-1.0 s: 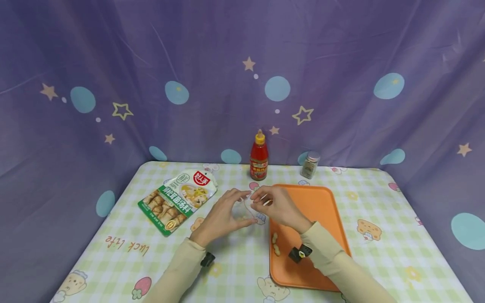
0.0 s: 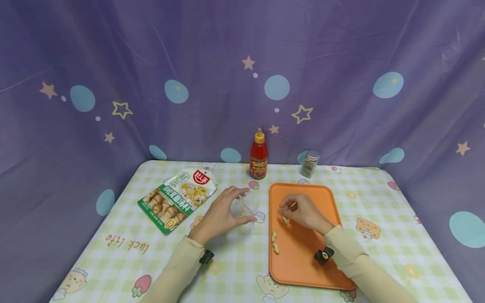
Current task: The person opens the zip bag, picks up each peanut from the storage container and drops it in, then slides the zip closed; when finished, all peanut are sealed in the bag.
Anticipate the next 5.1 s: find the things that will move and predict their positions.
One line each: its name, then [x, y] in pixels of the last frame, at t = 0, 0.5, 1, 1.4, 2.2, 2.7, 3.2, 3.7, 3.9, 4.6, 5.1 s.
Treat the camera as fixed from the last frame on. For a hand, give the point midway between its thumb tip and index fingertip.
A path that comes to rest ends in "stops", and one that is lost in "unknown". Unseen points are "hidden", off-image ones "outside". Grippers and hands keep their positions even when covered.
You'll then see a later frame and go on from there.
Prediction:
peanut in shell: [285, 220] [284, 217] [282, 217] [275, 209] [258, 197] hidden hidden hidden hidden hidden hidden
right hand: [275, 210] [278, 219] [277, 219] [269, 211] [251, 199] [249, 199] [258, 204] [268, 219] [271, 226] [268, 247] [267, 250]

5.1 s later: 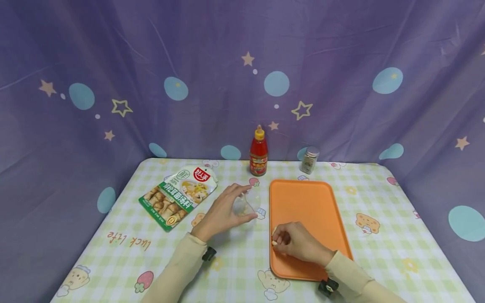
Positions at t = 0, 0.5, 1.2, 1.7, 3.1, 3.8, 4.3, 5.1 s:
peanut in shell: [274, 242] [274, 236] [265, 207] [257, 198] hidden hidden hidden hidden
right hand: [268, 246] [269, 239] [258, 209] [250, 199] [273, 217] [268, 228] stops

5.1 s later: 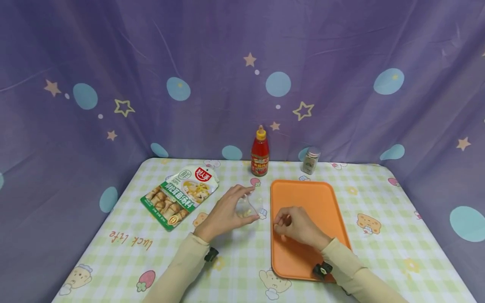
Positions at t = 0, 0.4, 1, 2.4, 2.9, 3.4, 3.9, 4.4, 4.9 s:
clear zip bag: [247, 205] [247, 206] [247, 205] [256, 211] [257, 211] [257, 214] [258, 214] [250, 223] [247, 223]
peanut in shell: [276, 226] [275, 210] [261, 195] hidden hidden hidden hidden hidden hidden
left hand: [252, 203] [252, 203] [252, 203] [259, 208] [262, 207] [255, 198] [249, 201] [237, 208] [234, 195]
right hand: [270, 227] [269, 211] [254, 195] [260, 202] [261, 203] [265, 203] [265, 200] [252, 199] [243, 196]

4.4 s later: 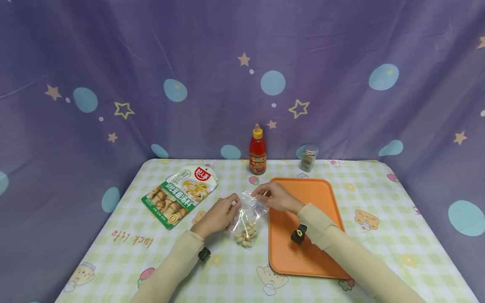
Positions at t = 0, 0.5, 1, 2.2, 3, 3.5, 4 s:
left hand: [235, 206] [232, 194] [231, 194] [230, 196] [226, 198] stops
right hand: [249, 197] [240, 195] [235, 195] [238, 200] [244, 203] [248, 203] [249, 201]

